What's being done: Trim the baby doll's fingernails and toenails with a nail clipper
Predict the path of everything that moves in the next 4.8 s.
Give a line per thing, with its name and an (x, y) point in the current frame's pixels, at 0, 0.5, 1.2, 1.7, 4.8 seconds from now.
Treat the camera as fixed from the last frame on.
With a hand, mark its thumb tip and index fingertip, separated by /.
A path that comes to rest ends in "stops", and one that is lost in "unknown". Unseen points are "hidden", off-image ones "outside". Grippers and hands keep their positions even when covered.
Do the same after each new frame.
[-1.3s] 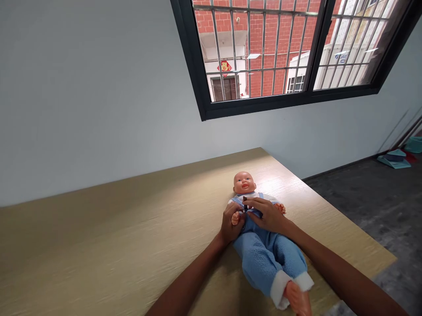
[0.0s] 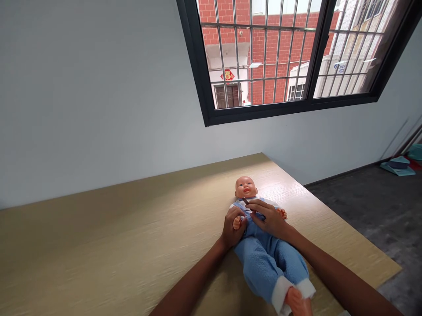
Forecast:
small metal nail clipper: (247, 203) (247, 211) (248, 217) (249, 219) hidden
right hand: (252, 214)/(244, 209) (249, 220)/(250, 219) (247, 223)/(251, 221) (246, 222)/(251, 221) unknown

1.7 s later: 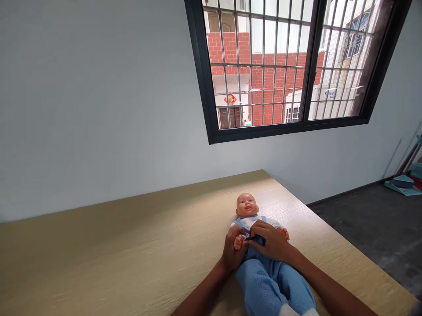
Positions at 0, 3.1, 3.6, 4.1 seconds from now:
small metal nail clipper: (251, 238) hidden (258, 231) (252, 238)

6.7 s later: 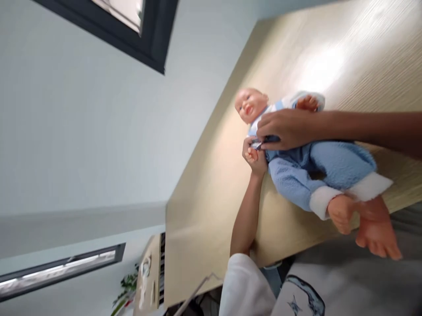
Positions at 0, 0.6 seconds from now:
right hand: (260, 113)/(271, 132) (259, 147)/(263, 145)

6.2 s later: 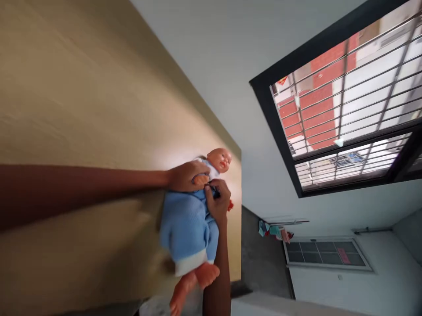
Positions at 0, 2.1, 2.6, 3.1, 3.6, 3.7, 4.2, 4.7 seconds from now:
small metal nail clipper: (214, 190) (206, 187) (206, 186) (202, 183) (206, 186) stops
left hand: (206, 182)/(204, 181) (206, 185)/(197, 182) (197, 178)/(194, 177) unknown
right hand: (208, 187)/(209, 189) (206, 190)/(203, 190) (200, 195)/(207, 191) (202, 188)/(201, 187) stops

